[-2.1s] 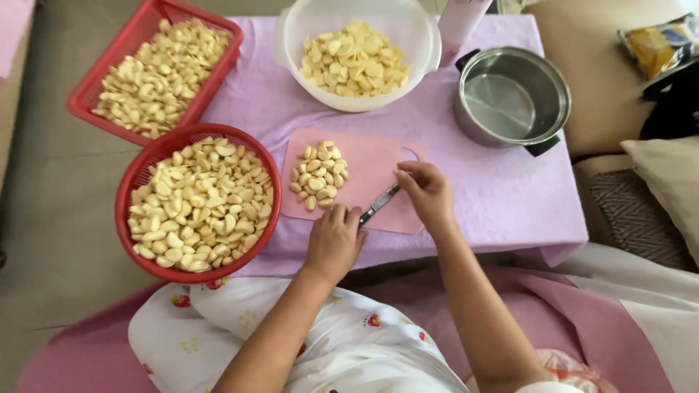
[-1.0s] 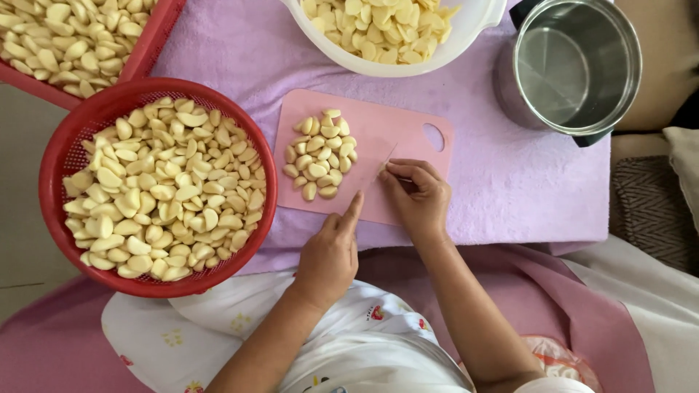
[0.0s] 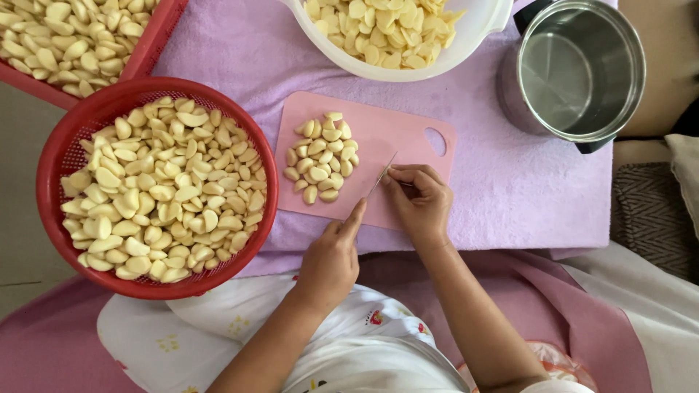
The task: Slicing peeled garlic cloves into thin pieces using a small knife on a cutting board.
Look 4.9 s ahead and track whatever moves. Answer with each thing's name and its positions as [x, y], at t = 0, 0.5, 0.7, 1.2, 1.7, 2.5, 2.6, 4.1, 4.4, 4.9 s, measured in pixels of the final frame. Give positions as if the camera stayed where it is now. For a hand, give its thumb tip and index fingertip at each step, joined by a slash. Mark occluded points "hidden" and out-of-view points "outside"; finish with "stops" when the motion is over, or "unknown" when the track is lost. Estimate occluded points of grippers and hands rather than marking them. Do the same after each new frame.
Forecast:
left hand: [349, 242]/[364, 200] [354, 235]/[367, 193] [348, 241]/[361, 200] [344, 245]/[361, 204] [347, 242]/[362, 201] [346, 245]/[363, 204] [347, 243]/[364, 202] [351, 239]/[366, 200] [361, 224]/[374, 185] [351, 238]/[363, 200]

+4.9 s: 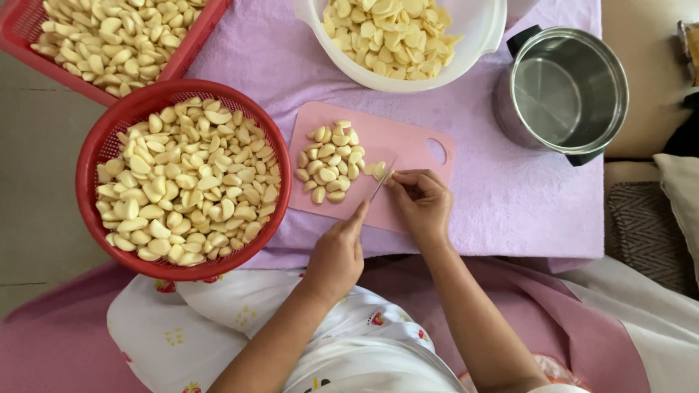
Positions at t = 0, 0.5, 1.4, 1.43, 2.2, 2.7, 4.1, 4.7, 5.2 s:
small knife: [380, 186] [383, 186] [383, 190] [382, 190] [386, 178] [383, 189] [387, 179] [370, 202] [358, 204]
left hand: [356, 236]/[369, 200] [355, 241]/[371, 202] [357, 245]/[370, 206] [356, 246]/[370, 207] [365, 230]/[376, 191] [357, 243]/[371, 204] [366, 229]/[377, 190] [344, 255]/[357, 216] [329, 252]/[346, 218]

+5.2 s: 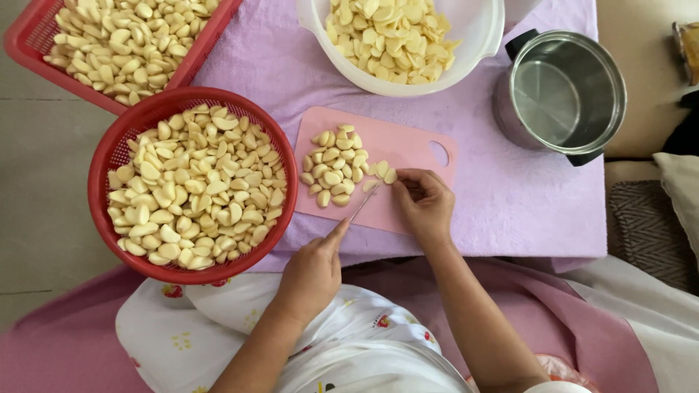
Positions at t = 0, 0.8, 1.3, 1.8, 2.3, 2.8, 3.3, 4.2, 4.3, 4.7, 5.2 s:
small knife: [362, 205] [376, 198] [379, 197] [380, 197] [380, 196] [380, 196] [387, 187] [378, 198] [378, 198] [381, 195] [388, 185]
left hand: [333, 253]/[349, 219] [354, 247]/[366, 210] [352, 244]/[367, 210] [352, 245]/[368, 210] [352, 243]/[368, 210] [352, 242]/[369, 208] [361, 234]/[377, 200] [349, 245]/[366, 211] [349, 246]/[367, 212] [351, 244]/[369, 209] [362, 231]/[377, 197]

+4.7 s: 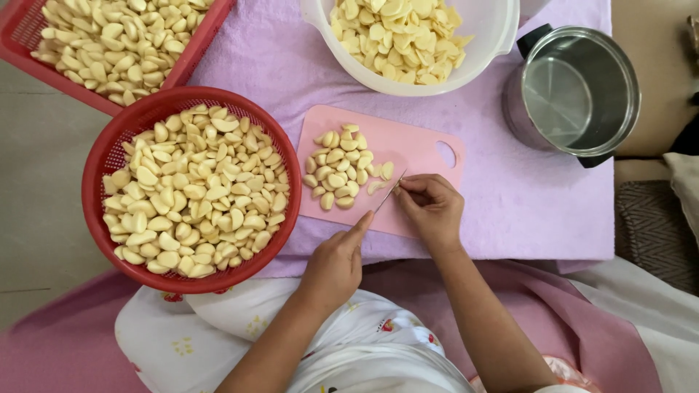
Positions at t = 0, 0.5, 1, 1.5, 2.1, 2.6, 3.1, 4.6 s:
small knife: [386, 198] [392, 187] [393, 188] [392, 189] [376, 205] [362, 233] [372, 217] [380, 201]
peeled garlic clove: [396, 187] [397, 186] [399, 186] [398, 185] [399, 166] [244, 109] hidden hidden
left hand: [355, 248]/[373, 213] [366, 235]/[381, 200] [368, 233]/[383, 198] [369, 237]/[380, 202] [356, 240]/[369, 214] [356, 243]/[373, 217] stops
right hand: [398, 189]/[404, 182] [397, 188]/[404, 181] [399, 187]/[405, 181] [399, 188]/[406, 179] [401, 170]/[408, 160] [246, 118]/[250, 90] [303, 117]/[296, 83] [394, 193]/[401, 184]

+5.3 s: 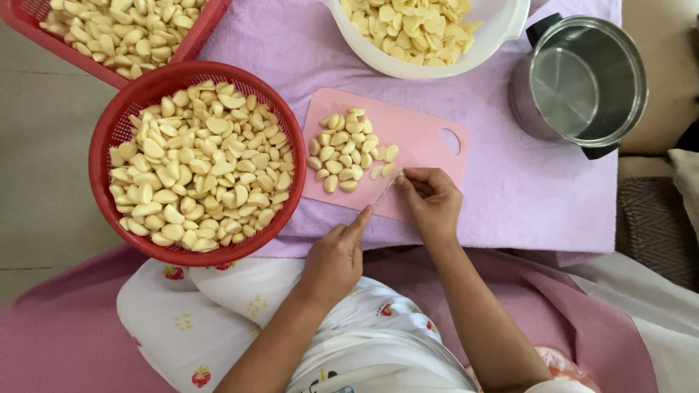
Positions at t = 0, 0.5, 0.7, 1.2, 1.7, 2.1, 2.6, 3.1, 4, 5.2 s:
small knife: [382, 193] [387, 185] [391, 179] [382, 191] [385, 188] [390, 181] [384, 191] [388, 187] [385, 189] [389, 185]
left hand: [356, 240]/[372, 206] [363, 231]/[378, 196] [368, 224]/[380, 191] [358, 240]/[374, 204] [358, 237]/[376, 202] [368, 225]/[381, 192] [360, 239]/[375, 205] [363, 234]/[378, 201] [358, 238]/[374, 204] [366, 232]/[379, 199]

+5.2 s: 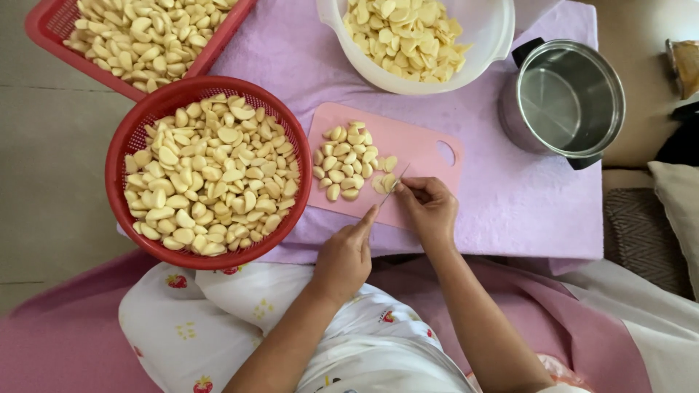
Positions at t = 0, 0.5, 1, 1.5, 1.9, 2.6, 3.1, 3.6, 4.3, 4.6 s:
small knife: [388, 193] [388, 193] [389, 191] [386, 198] [389, 194] [387, 195] [387, 200] [385, 199] [392, 190] [396, 181]
left hand: [367, 238]/[379, 207] [366, 238]/[380, 207] [368, 237]/[380, 204] [364, 246]/[376, 210] [365, 243]/[379, 209] [366, 241]/[376, 209] [361, 247]/[376, 214] [360, 246]/[375, 213] [369, 235]/[383, 202] [374, 225]/[387, 193]

